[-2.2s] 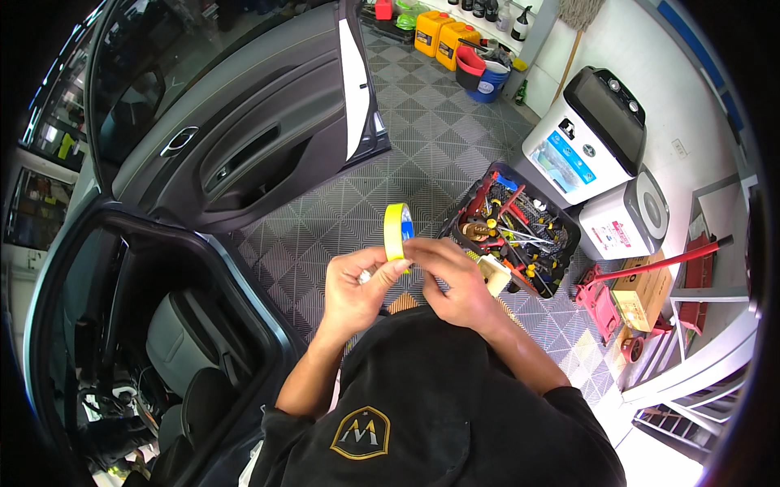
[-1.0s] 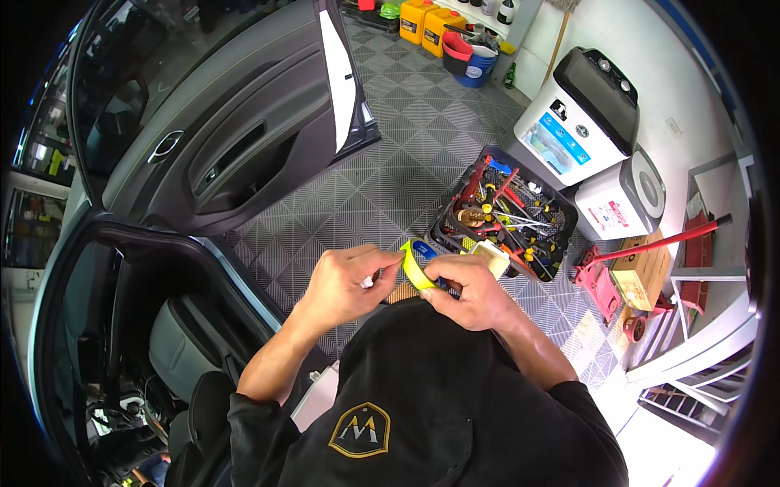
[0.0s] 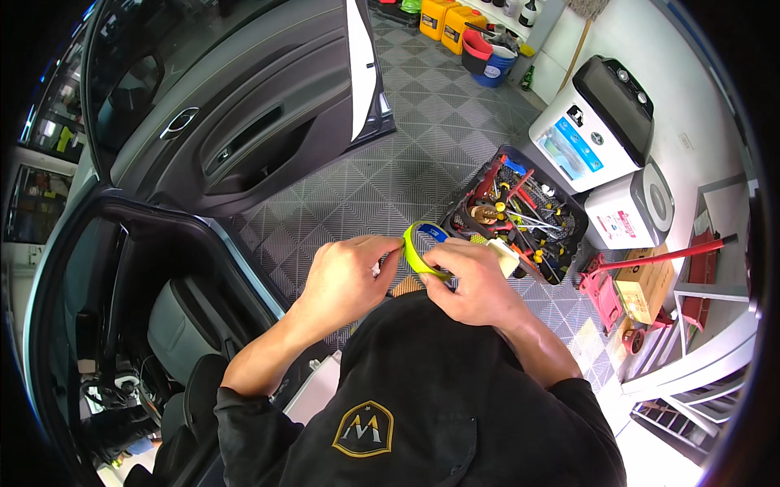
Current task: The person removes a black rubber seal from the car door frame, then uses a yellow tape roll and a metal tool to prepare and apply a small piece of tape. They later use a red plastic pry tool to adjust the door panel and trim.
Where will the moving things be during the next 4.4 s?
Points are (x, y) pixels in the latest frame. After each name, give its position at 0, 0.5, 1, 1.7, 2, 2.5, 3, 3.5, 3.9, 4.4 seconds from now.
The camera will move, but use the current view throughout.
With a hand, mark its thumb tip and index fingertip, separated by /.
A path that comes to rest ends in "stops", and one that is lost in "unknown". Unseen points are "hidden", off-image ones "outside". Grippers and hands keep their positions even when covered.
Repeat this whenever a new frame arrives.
yellow tape roll with blue core: (428, 250) (433, 250) (435, 251) (446, 254) (462, 266) (478, 305) (433, 277) (421, 280) (428, 258) (438, 252)
small white plastic clips: (377, 269) (399, 268) (389, 275) (410, 270) (393, 276) (424, 313) (403, 302) (384, 292) (397, 285) (373, 301)
left hand: (393, 258)/(396, 245) (401, 259)/(397, 253) (401, 266)/(404, 251) (419, 265)/(412, 261) (419, 269)/(438, 238) (456, 303)/(463, 289) (418, 289)/(413, 286) (401, 266)/(398, 272) (419, 264)/(411, 267) (387, 270)/(388, 266)
right hand: (430, 278)/(433, 267) (434, 279)/(437, 269) (437, 280)/(439, 269) (450, 286)/(454, 277) (471, 282)/(471, 277) (480, 268)/(471, 289) (442, 268)/(433, 253) (435, 301)/(443, 255) (431, 276)/(417, 237) (439, 255)/(432, 251)

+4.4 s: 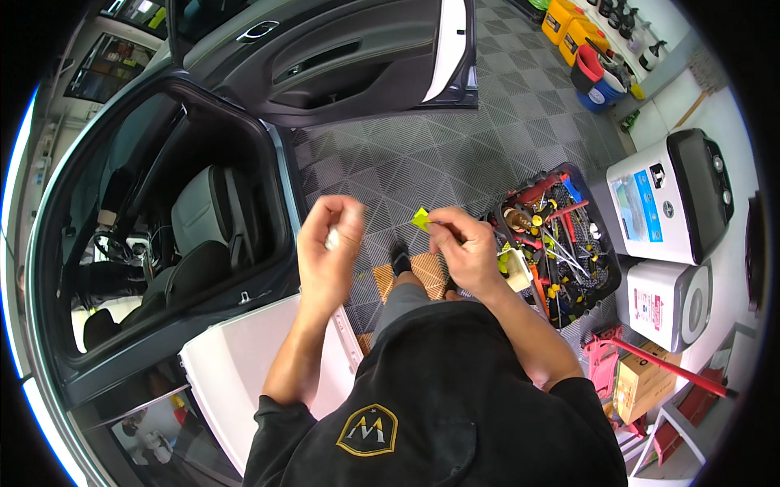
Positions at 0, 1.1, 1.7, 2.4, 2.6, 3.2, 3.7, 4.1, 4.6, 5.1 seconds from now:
yellow tape roll with blue core: (429, 224) (414, 234) (423, 231) (434, 226) (441, 224) (446, 224) (450, 224) (440, 208) (442, 216) (448, 214)
small white plastic clips: (333, 237) (387, 219) (414, 194) (420, 216) (424, 212) (427, 212) (412, 191) (417, 205) (414, 198) (415, 192)
left hand: (359, 215)/(364, 212) (366, 204)/(395, 187) (408, 183)/(404, 174) (416, 223)/(423, 201) (425, 221)/(430, 200) (429, 223)/(434, 189) (412, 194)/(412, 182) (409, 205)/(420, 196) (414, 195)/(415, 189) (406, 189)/(416, 183)
right hand: (428, 227)/(424, 221) (392, 224)/(398, 212) (414, 195)/(414, 198) (430, 221)/(438, 209) (438, 219)/(446, 213) (432, 210)/(434, 219) (441, 227)/(444, 218) (424, 213)/(427, 210) (424, 215)/(431, 215) (428, 217)/(445, 228)

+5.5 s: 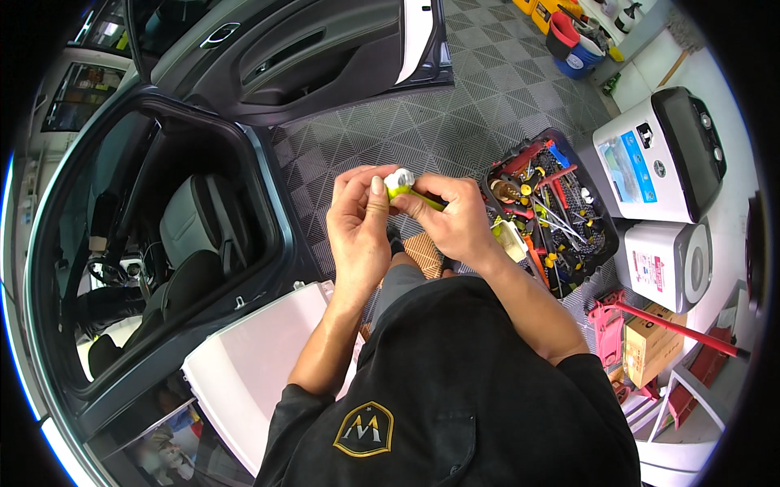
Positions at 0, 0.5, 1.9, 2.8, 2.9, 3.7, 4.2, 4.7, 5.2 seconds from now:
yellow tape roll with blue core: (424, 197) (411, 216) (398, 180) (432, 234) (432, 238) (403, 231) (402, 204) (330, 195) (269, 316)
small white plastic clips: (399, 183) (391, 183) (397, 232) (404, 201) (408, 202) (375, 203) (403, 243) (351, 251) (293, 303)
left hand: (384, 179)/(398, 170) (392, 195)/(390, 171) (396, 239)/(391, 224) (386, 214)/(399, 189) (389, 209)/(411, 195) (363, 199)/(377, 191) (400, 245)/(399, 231) (353, 257)/(347, 242) (298, 308)/(283, 297)
right hand: (395, 198)/(406, 199) (406, 223)/(415, 222) (368, 161)/(382, 194) (425, 272)/(419, 257) (427, 275)/(423, 260) (418, 261)/(412, 241) (407, 195)/(380, 206) (321, 144)/(322, 177) (264, 291)/(294, 325)

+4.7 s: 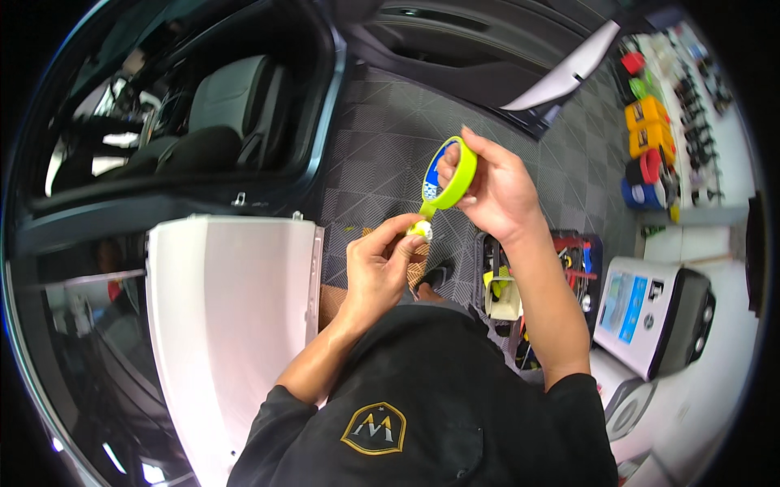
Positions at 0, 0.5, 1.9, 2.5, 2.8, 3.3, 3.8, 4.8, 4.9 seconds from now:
yellow tape roll with blue core: (448, 173) (324, 246) (361, 326) (404, 290) (418, 297) (397, 297) (405, 316) (437, 418) (439, 423)
small white plastic clips: (420, 230) (327, 240) (325, 314) (385, 270) (406, 274) (390, 276) (388, 300) (428, 409) (430, 414)
left hand: (418, 236)/(421, 220) (329, 248)/(319, 228) (308, 311)/(323, 303) (385, 272)/(392, 259) (410, 284)/(419, 267) (393, 270)/(395, 266) (392, 303)/(400, 293) (362, 399)/(337, 383) (310, 397)/(275, 389)
right hand: (472, 126)/(456, 153) (355, 221)/(349, 271) (337, 340)/(358, 339) (386, 288)/(398, 292) (404, 289)/(411, 295) (384, 298)/(393, 305) (386, 314)/(397, 313) (428, 416)/(428, 403) (433, 420)/(431, 408)

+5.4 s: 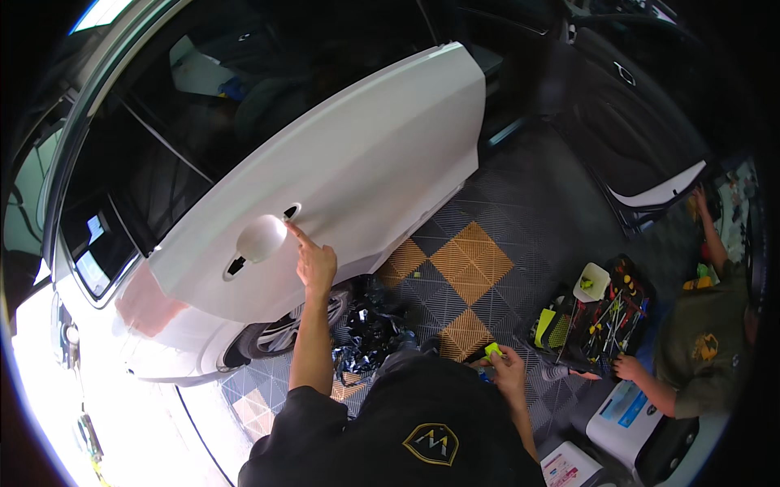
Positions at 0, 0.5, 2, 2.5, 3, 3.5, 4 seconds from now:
yellow tape roll with blue core: (490, 365) (470, 356) (563, 306) (584, 245) (600, 189) (592, 179) (583, 146)
small white plastic clips: (492, 351) (466, 349) (550, 289) (575, 243) (598, 176) (583, 171) (585, 134)
left hand: (322, 247)/(282, 224) (313, 242)/(274, 225) (557, 292)/(551, 292) (583, 243)/(577, 246) (601, 169)/(600, 180) (585, 163)/(587, 171) (586, 128)/(586, 137)
right hand: (492, 353)/(491, 348) (465, 350)/(468, 343) (561, 316)/(579, 289) (583, 254)/(595, 233) (597, 186)/(609, 181) (611, 170)/(616, 169) (681, 186)/(679, 187)

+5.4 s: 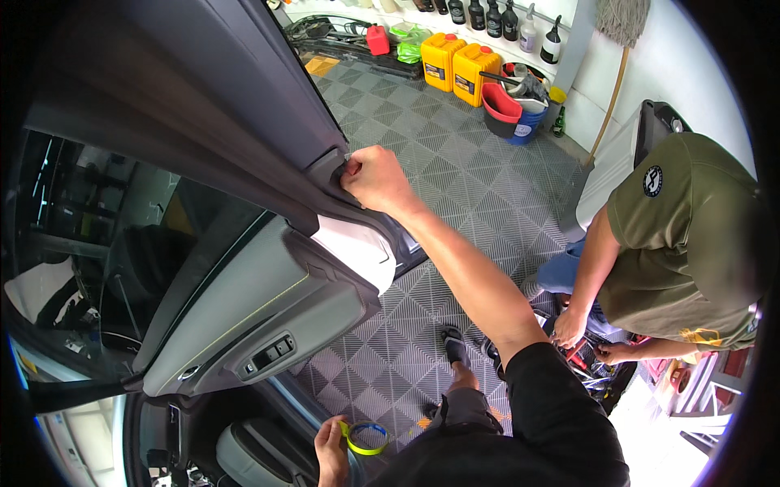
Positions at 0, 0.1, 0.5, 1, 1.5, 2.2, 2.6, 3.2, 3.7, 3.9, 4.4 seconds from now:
yellow tape roll with blue core: (367, 438) (366, 436) (367, 427) (364, 428) (372, 426) (369, 429) (367, 416) (360, 454) outside outside outside
small white plastic clips: (344, 429) (343, 426) (343, 418) (340, 419) (348, 417) (347, 418) (342, 405) (326, 428) outside outside outside
left hand: (334, 421)/(342, 417) (333, 419)/(342, 415) (332, 411)/(341, 408) (331, 412)/(340, 408) (339, 410)/(348, 405) (339, 410)/(348, 407) (333, 398)/(341, 393) (317, 425)/(323, 416) (355, 486)/(374, 478) outside outside
right hand: (345, 178)/(351, 179) (345, 177)/(352, 178) (357, 180)/(361, 187) (348, 180)/(352, 182) (344, 170)/(350, 178) (342, 170)/(349, 182) (356, 176)/(354, 186) (355, 467)/(368, 463) outside outside outside

